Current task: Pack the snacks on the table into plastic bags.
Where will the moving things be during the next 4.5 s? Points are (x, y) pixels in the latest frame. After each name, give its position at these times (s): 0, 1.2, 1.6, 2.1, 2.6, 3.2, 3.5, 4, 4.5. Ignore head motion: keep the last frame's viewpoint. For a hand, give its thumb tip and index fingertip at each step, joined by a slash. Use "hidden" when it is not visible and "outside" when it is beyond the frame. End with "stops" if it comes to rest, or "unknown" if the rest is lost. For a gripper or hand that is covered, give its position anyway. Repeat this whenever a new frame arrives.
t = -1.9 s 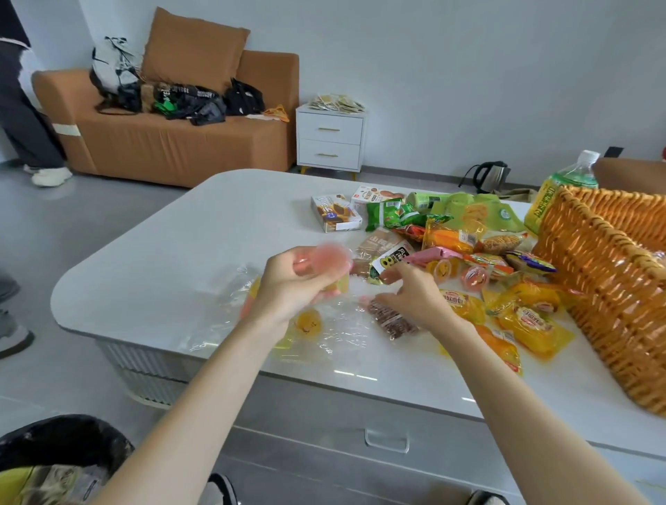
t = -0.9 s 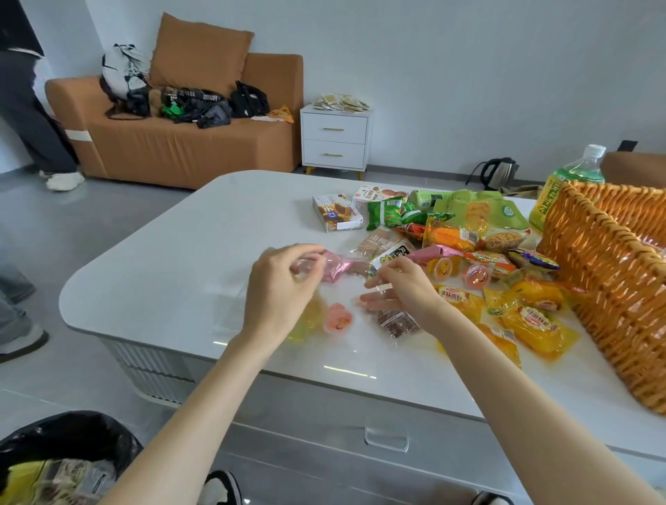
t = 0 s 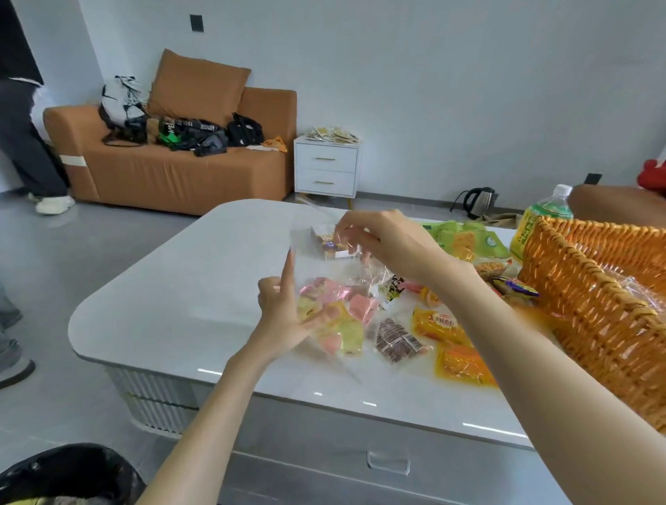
clear plastic bag of jelly cups: (333, 302) (355, 312) (355, 307) (348, 315) (354, 334) (353, 338) (349, 332) (344, 326) (355, 325)
orange jelly cup: (434, 293) (434, 293) (434, 293) (434, 293) (434, 293) (434, 293) (420, 290) (433, 282) (445, 267)
pink snack packet: (427, 282) (427, 282) (427, 282) (427, 282) (427, 282) (417, 276) (418, 281) (414, 277) (436, 299)
left hand: (347, 308)/(290, 246) (311, 258)/(320, 267) (316, 265)/(324, 292) (311, 287)/(317, 293) (327, 286)/(317, 258) (386, 311)/(381, 289) (380, 310)/(376, 291) (376, 310)/(376, 291) (430, 289)/(442, 276)
right hand: (351, 229)/(339, 240) (383, 291)/(388, 286) (393, 290)/(388, 280) (388, 301)/(379, 306) (417, 300)/(414, 295) (426, 297)/(436, 278) (417, 295)/(432, 285) (413, 289)/(428, 274) (449, 302)/(449, 289)

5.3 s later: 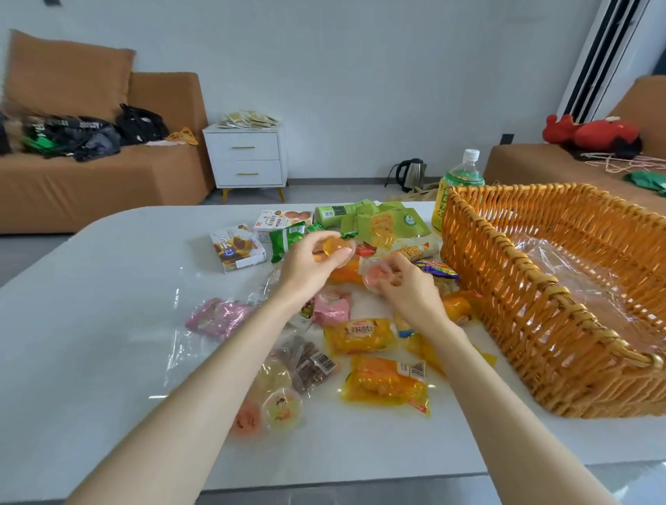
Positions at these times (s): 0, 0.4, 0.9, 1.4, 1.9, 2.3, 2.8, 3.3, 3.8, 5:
clear plastic bag of jelly cups: (239, 370) (239, 370) (223, 382) (218, 383) (205, 397) (244, 363) (264, 372) (267, 392) (270, 396) (270, 404)
orange jelly cup: (333, 247) (179, 265) (189, 295) (152, 286) (118, 276) (146, 245) (203, 261) (178, 348) (138, 473) (138, 473)
pink jelly cup: (378, 275) (274, 268) (260, 262) (251, 267) (258, 265) (285, 230) (312, 239) (329, 246) (318, 250) hidden
orange jelly cup: hidden (307, 295) (295, 287) (285, 288) (303, 291) (321, 267) (341, 276) (346, 280) (344, 282) (282, 274)
left hand: (348, 247)/(340, 232) (225, 259)/(224, 246) (234, 290)/(234, 278) (201, 281)/(201, 264) (210, 259)/(213, 243) (227, 234)/(227, 210) (268, 249)/(267, 219) (270, 322)/(273, 259) (245, 324)/(247, 317) (248, 330)/(261, 315)
right hand: (374, 278)/(376, 266) (280, 270)/(284, 256) (269, 260)/(278, 244) (260, 268)/(267, 255) (272, 266)/(278, 247) (295, 235)/(301, 220) (317, 239)/(329, 215) (329, 241)/(342, 218) (322, 240)/(332, 213) (253, 289)/(273, 276)

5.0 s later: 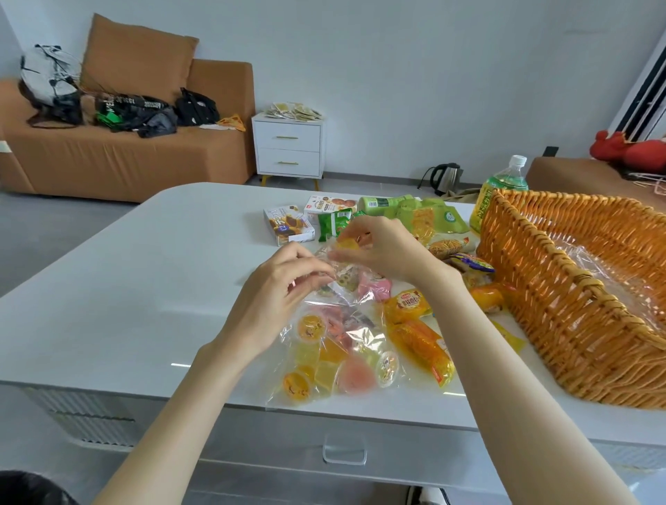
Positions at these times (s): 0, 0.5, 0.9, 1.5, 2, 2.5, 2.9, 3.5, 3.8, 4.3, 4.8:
clear plastic bag of jelly cups: (335, 344) (334, 338) (308, 294) (331, 319) (277, 323) (260, 326) (240, 319) (256, 312) stops
orange jelly cup: (349, 244) (335, 314) hidden hidden hidden hidden hidden hidden hidden hidden hidden
pale yellow jelly cup: hidden hidden hidden hidden hidden hidden hidden hidden hidden (428, 284) (395, 266)
pale yellow jelly cup: hidden hidden hidden hidden hidden hidden hidden (475, 280) (475, 280) (472, 284) (468, 252)
yellow snack pouch with red label: (407, 304) (407, 304) (407, 304) (407, 304) (407, 304) (407, 304) (383, 305) (372, 307) stops
orange snack pouch with barcode: (423, 348) (423, 348) (423, 348) (423, 348) (423, 348) (418, 349) (400, 345) stops
yellow snack pouch with red label: (493, 337) (493, 337) (493, 337) (493, 337) (493, 337) (501, 337) (466, 327) (453, 320) stops
small orange snack pouch: (489, 297) (489, 297) (489, 297) (489, 297) (489, 297) (489, 297) (489, 297) (489, 297) (489, 297) (504, 335) (504, 326)
orange patterned snack packet: (436, 272) (436, 272) (436, 272) (436, 272) (436, 272) (436, 272) (436, 272) (448, 268) (441, 268) (430, 269) (420, 275)
left hand: (329, 279)/(337, 271) (313, 251)/(318, 248) (304, 242)/(294, 218) (315, 273)/(304, 279) (280, 267)/(270, 258) (342, 324)/(352, 281) (304, 326)/(315, 281) (451, 282)/(450, 268) (459, 287)/(466, 264) (430, 285)/(429, 265) (405, 270)/(396, 253)
right hand: (327, 251)/(340, 244) (358, 261)/(356, 264) (336, 268)/(342, 266) (358, 278)/(424, 261) (318, 315)/(319, 320) (399, 327)/(421, 291) (393, 303)/(400, 296) (501, 280)/(493, 273) (495, 278)/(495, 266) (463, 290)/(471, 278) (449, 251)/(457, 253)

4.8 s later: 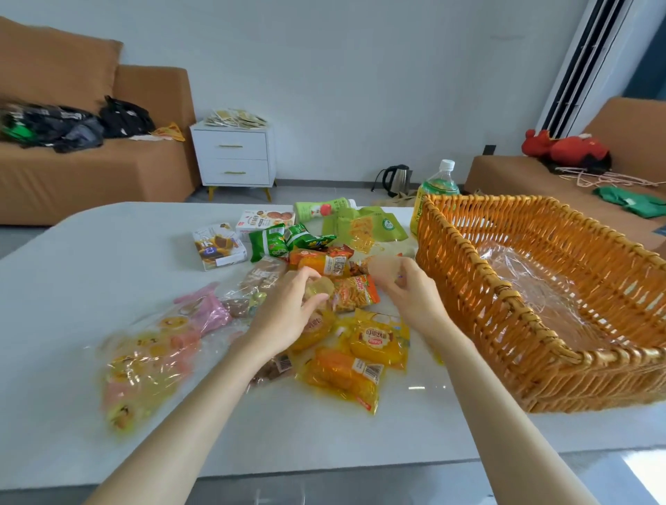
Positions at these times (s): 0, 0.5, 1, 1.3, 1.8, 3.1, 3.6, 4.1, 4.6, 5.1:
clear plastic bag of jelly cups: (151, 364) (151, 364) (151, 364) (151, 364) (146, 368) (150, 367) (144, 373) (145, 368) (149, 368) (178, 356)
pale yellow jelly cup: (318, 288) (191, 294) (121, 285) (137, 296) (150, 279) (142, 339) (136, 342) (132, 341) hidden hidden
pale yellow jelly cup: (387, 271) (260, 277) (218, 265) (237, 312) (214, 324) (236, 273) (254, 270) (238, 308) (215, 330) hidden
left hand: (328, 293)/(321, 274) (196, 302)/(191, 277) (127, 287)/(120, 270) (140, 295)/(137, 280) (155, 280)/(152, 261) (149, 329)/(154, 316) (163, 332)/(163, 299) (155, 324)/(167, 300) (159, 292)/(175, 287) (239, 296)/(238, 302)
right hand: (372, 269)/(383, 268) (266, 258)/(264, 262) (212, 252)/(229, 245) (224, 304)/(250, 288) (236, 275)/(230, 272) (242, 264)/(224, 278) (257, 267)/(256, 272) (241, 299)/(235, 315) (222, 296)/(237, 324) (233, 329)/(242, 341)

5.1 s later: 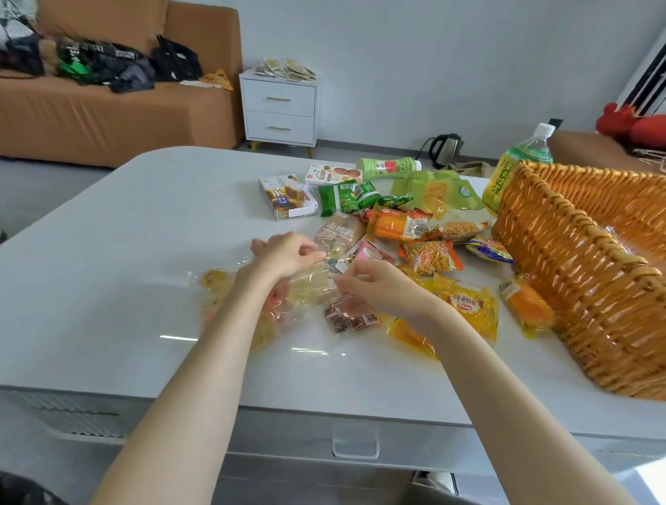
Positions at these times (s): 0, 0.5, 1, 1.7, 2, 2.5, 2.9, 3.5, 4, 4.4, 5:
clear plastic bag of jelly cups: (276, 297) (339, 284) (377, 310) (362, 320) (361, 322) (362, 300) (359, 320) (360, 329) stops
left hand: (326, 247)/(320, 253) (273, 186)/(303, 205) (339, 242)/(327, 229) (279, 232)/(271, 220) (309, 250)/(305, 236) (272, 232)/(285, 235) (282, 238)/(294, 223) (264, 266)/(298, 269) (324, 279)/(297, 261) (319, 294)/(285, 239) (353, 291)/(294, 195)
right hand: (334, 277)/(342, 289) (387, 223)/(412, 192) (424, 243)/(418, 248) (429, 244)/(408, 245) (408, 250)/(396, 248) (451, 235)/(439, 243) (430, 237)/(419, 228) (460, 277)/(438, 293) (410, 286)/(428, 264) (428, 297)/(422, 258) (368, 296)/(383, 274)

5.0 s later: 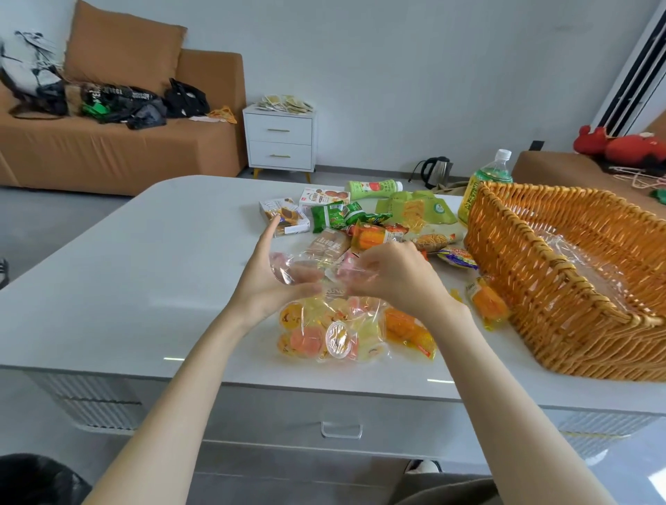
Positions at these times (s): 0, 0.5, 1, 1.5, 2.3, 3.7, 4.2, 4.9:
clear plastic bag of jelly cups: (331, 315) (339, 319) (340, 306) (613, 228) outside (603, 233) (598, 246) (598, 246)
bunch of empty clear plastic bags: (583, 266) (583, 266) (583, 266) (583, 266) (581, 295) (552, 193) (545, 170) (209, 304)
left hand: (329, 285)/(283, 213) (300, 290)/(317, 264) (306, 238)/(313, 239) (508, 158)/(507, 140) (586, 283)/(568, 222) (521, 181)/(532, 113) (525, 139)/(475, 85) (160, 296)/(129, 272)
right hand: (342, 290)/(355, 273) (399, 301)/(372, 276) (355, 255)/(371, 272) outside outside (629, 213)/(627, 197) (586, 155)/(611, 145) (296, 286)/(297, 252)

